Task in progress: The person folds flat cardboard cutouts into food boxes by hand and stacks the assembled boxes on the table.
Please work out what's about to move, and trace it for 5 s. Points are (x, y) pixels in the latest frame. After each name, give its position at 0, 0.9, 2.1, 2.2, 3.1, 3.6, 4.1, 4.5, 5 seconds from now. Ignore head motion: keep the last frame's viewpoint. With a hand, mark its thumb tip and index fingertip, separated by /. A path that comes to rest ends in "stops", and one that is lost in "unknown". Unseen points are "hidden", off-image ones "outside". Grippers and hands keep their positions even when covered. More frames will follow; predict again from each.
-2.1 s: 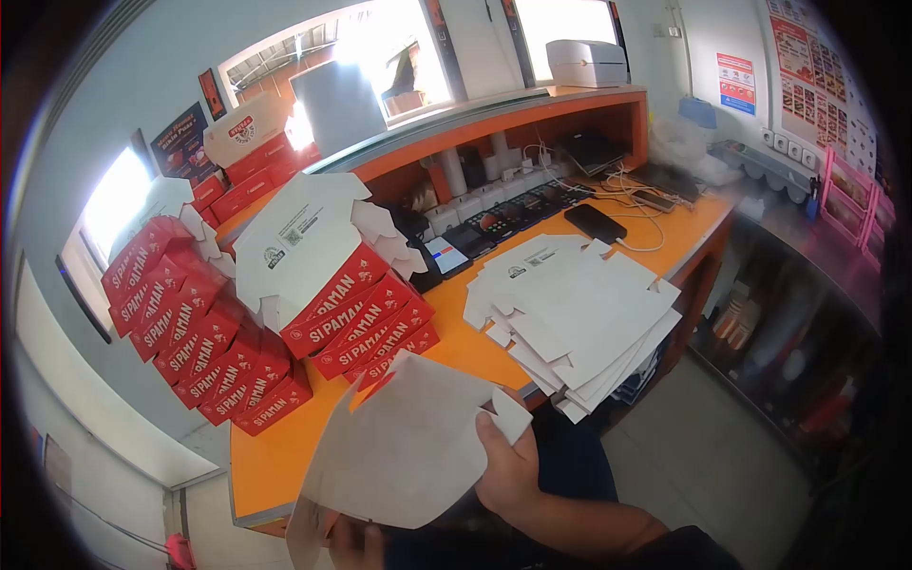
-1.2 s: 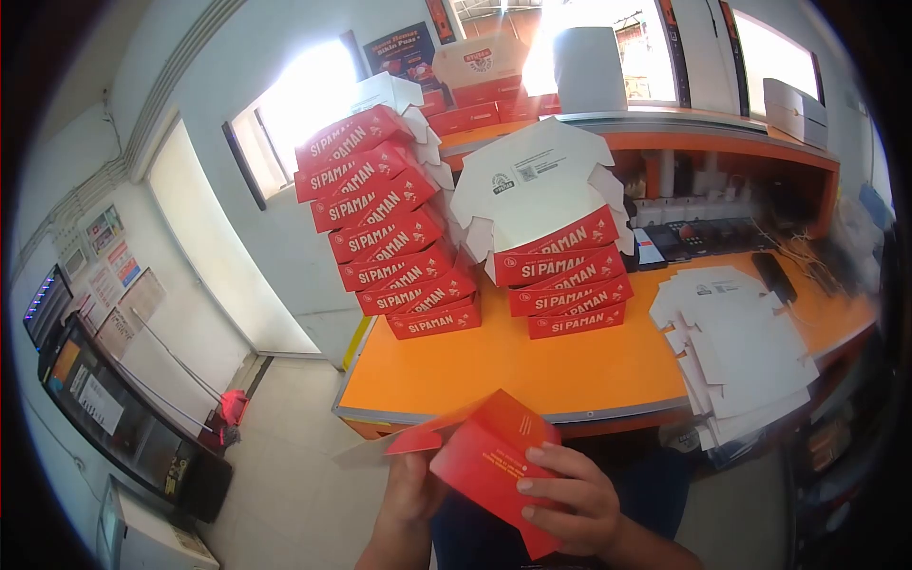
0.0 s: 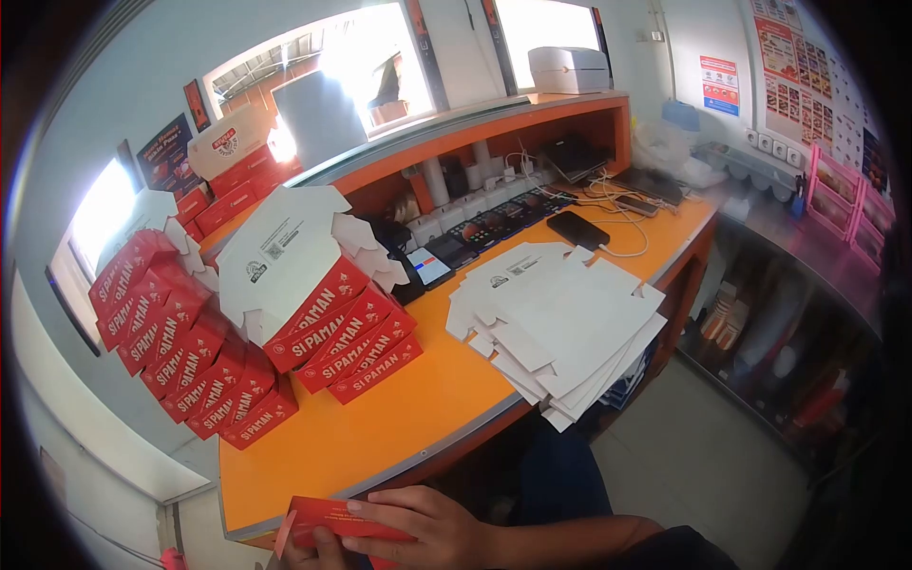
red and white cardboard food box: (331, 524) (340, 470) (340, 463) (341, 463) (342, 461) (341, 450) (333, 454) (332, 454) (341, 454)
left hand: (316, 526)/(308, 504) (371, 515)/(372, 510) (373, 512)/(378, 506) (377, 512)/(384, 506) (375, 514)/(380, 504) (366, 509)/(369, 499) (372, 512)/(370, 505) stops
right hand: (382, 562)/(350, 535) (414, 496)/(411, 486) (396, 503)/(395, 499) (393, 500)/(398, 495) (378, 508)/(383, 497) (374, 496)/(380, 483) (388, 498)/(379, 488) (389, 494)/(376, 486) (394, 504)/(388, 499)

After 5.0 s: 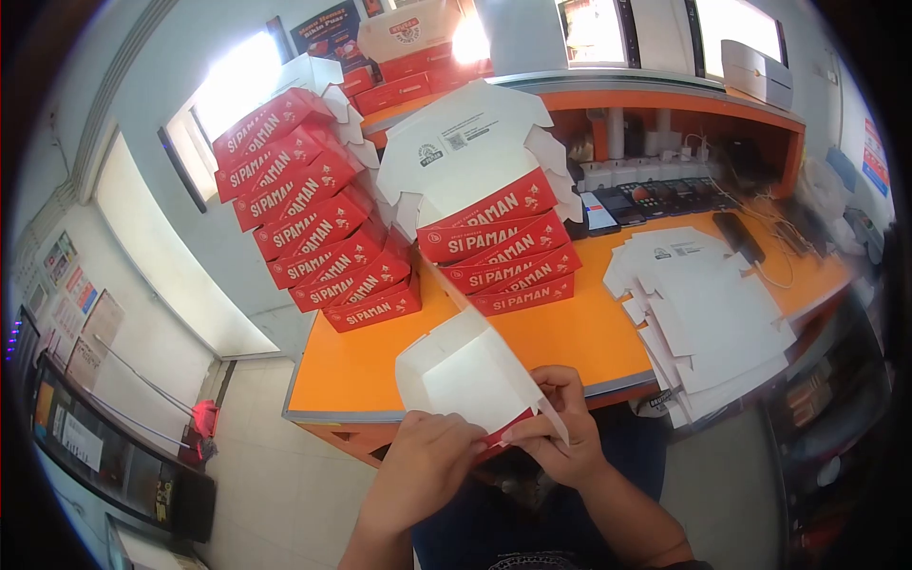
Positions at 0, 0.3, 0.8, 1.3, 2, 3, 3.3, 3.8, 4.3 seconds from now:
red and white cardboard food box: (473, 373) (489, 370) (479, 370) (474, 372) (489, 382) (456, 367) (339, 178) (451, 146) (468, 157)
left hand: (480, 448)/(479, 441) (494, 448)/(494, 440) (493, 446)/(496, 435) (494, 450)/(495, 440) (517, 460)/(521, 429) (411, 446)/(364, 384) (314, 267)/(261, 225) (427, 190)/(386, 150) (431, 223)/(375, 183)
right hand: (505, 444)/(504, 438) (521, 424)/(522, 419) (514, 433)/(512, 427) (505, 440)/(502, 424) (484, 472)/(528, 413) (562, 443)/(564, 344) (542, 382)/(575, 325) (525, 391)/(552, 332) (520, 393)/(543, 336)

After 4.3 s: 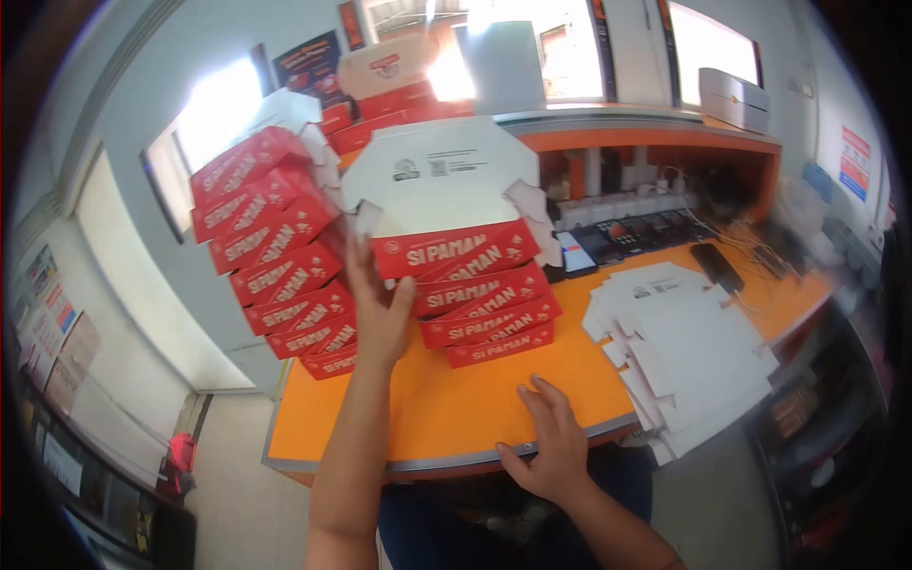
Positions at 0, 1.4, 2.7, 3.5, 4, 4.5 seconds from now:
red and white cardboard food box: (688, 333) (689, 324) (685, 328) (706, 313) (481, 401) (442, 425)
left hand: (409, 276)/(351, 233) (440, 418)/(408, 376) (446, 421)/(415, 377) (442, 422)/(418, 382) (493, 513)/(490, 487) (446, 502)/(453, 485)
right hand: (503, 444)/(525, 389) (641, 381)/(649, 338) (649, 364)/(651, 345) (726, 303)/(716, 304) (501, 525)/(490, 510) (486, 537)/(464, 509)

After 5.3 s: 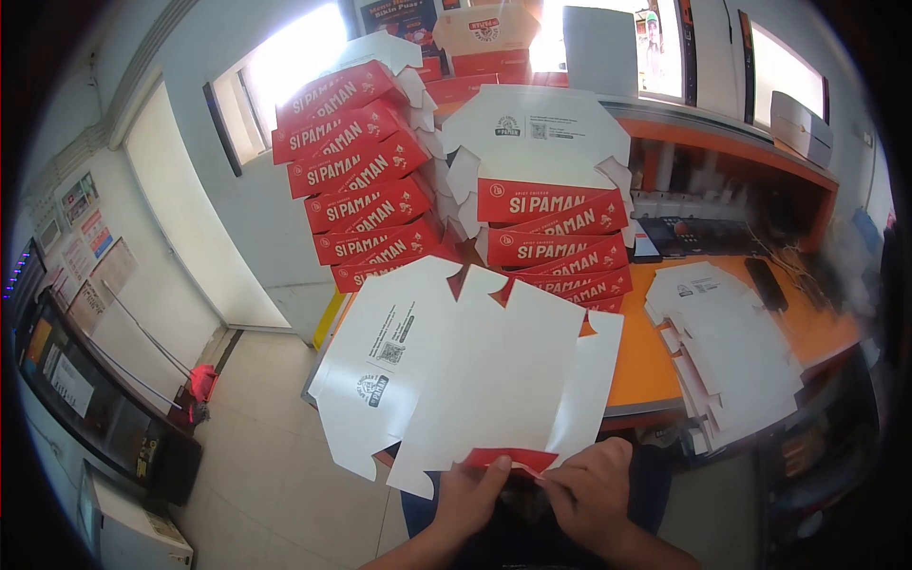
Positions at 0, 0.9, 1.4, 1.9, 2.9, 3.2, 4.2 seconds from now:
red and white cardboard food box: (477, 378) (582, 400) (598, 385) (610, 407) (534, 359) (545, 387) (465, 460)
left hand: (504, 458)/(500, 443) (537, 438)/(503, 376) (539, 434)/(538, 380) (519, 411)/(519, 381) (460, 418)/(450, 385) (474, 436)/(462, 406) (463, 461)/(444, 400)
right hand: (544, 480)/(551, 478) (552, 477)/(573, 439) (581, 419)/(583, 389) (532, 465)/(533, 439) (638, 405)/(670, 347) (648, 390)/(661, 356) (507, 530)/(513, 509)

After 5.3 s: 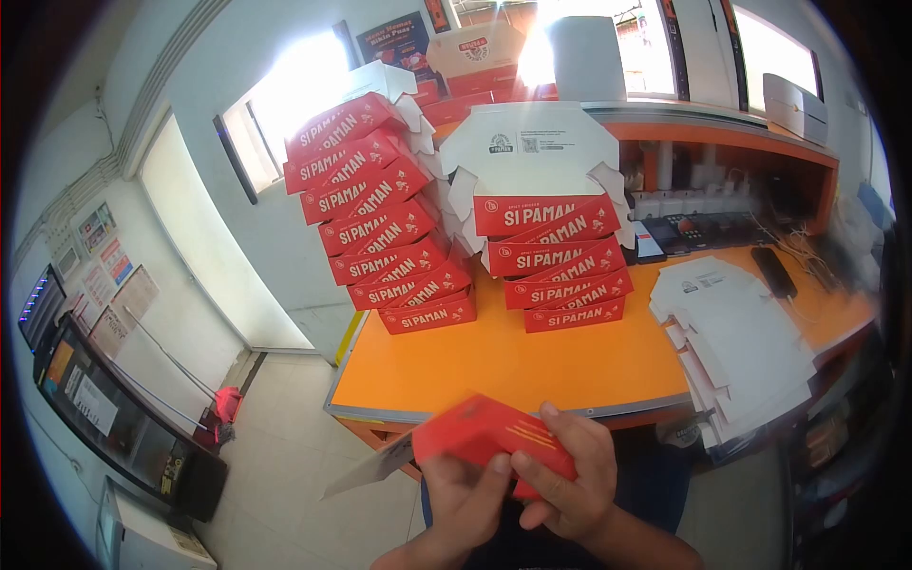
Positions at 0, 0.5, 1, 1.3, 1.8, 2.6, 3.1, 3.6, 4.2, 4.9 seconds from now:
red and white cardboard food box: (477, 442) (490, 391) (509, 378) (537, 366) (526, 368) (498, 372) (493, 385) (542, 385) (602, 201) (553, 115)
left hand: (505, 461)/(470, 407) (513, 444)/(520, 416) (531, 438)/(539, 419) (534, 432)/(552, 409) (526, 427)/(550, 405) (517, 439)/(520, 433) (541, 449)/(541, 430) (468, 431)/(430, 379) (467, 317)/(443, 234) (505, 316)/(475, 280)
right hand: (515, 529)/(511, 450) (590, 430)/(586, 404) (550, 448)/(548, 437) (573, 421)/(582, 404) (551, 427)/(552, 418) (549, 429)/(549, 405) (516, 463)/(537, 410) (580, 457)/(602, 382) (692, 280)/(702, 209) (590, 148)/(614, 84)

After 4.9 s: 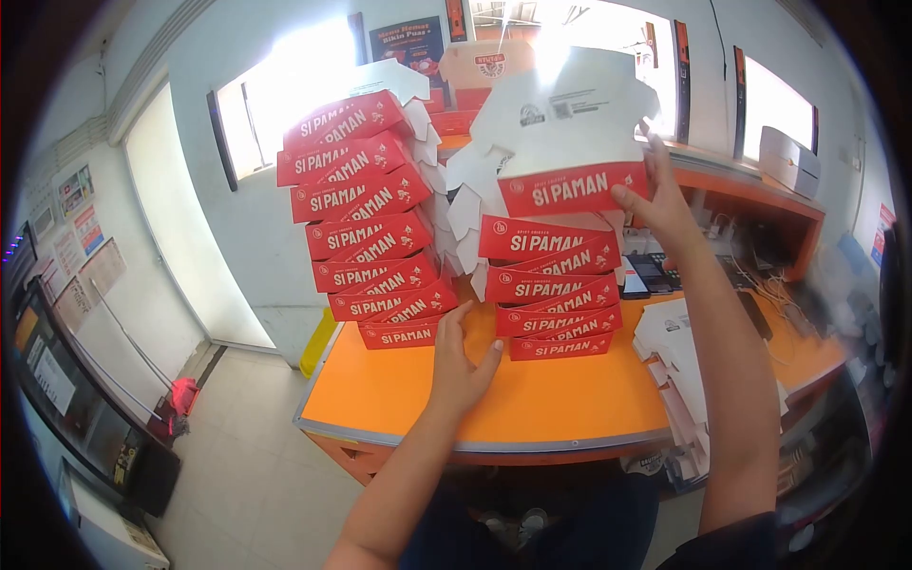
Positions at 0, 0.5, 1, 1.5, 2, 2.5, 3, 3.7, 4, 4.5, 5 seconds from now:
red and white cardboard food box: (570, 145) (545, 181) stops
red and white cardboard food box: (684, 349) (684, 349) (711, 358) (749, 341) (551, 417) (507, 434) (516, 435) (481, 437) (569, 448) (623, 458) (634, 455)
left hand: (497, 343)/(469, 303) (498, 346)/(471, 301) (497, 346)/(468, 306) (483, 341)/(462, 309) (560, 520)/(559, 512) (487, 487)/(493, 470) (490, 502)/(493, 469) (474, 512)/(456, 496) (514, 501)/(471, 452) (551, 492)/(542, 437) (536, 475)/(553, 438)
right hand: (611, 187)/(638, 125) (614, 188)/(624, 147) (673, 402)/(689, 360) (759, 331)/(755, 338) (566, 511)/(555, 503) (571, 518)/(560, 503) (551, 524)/(567, 519) (525, 538)/(546, 531) (526, 538)/(545, 533) (528, 510)/(532, 487) (562, 489)/(569, 462)

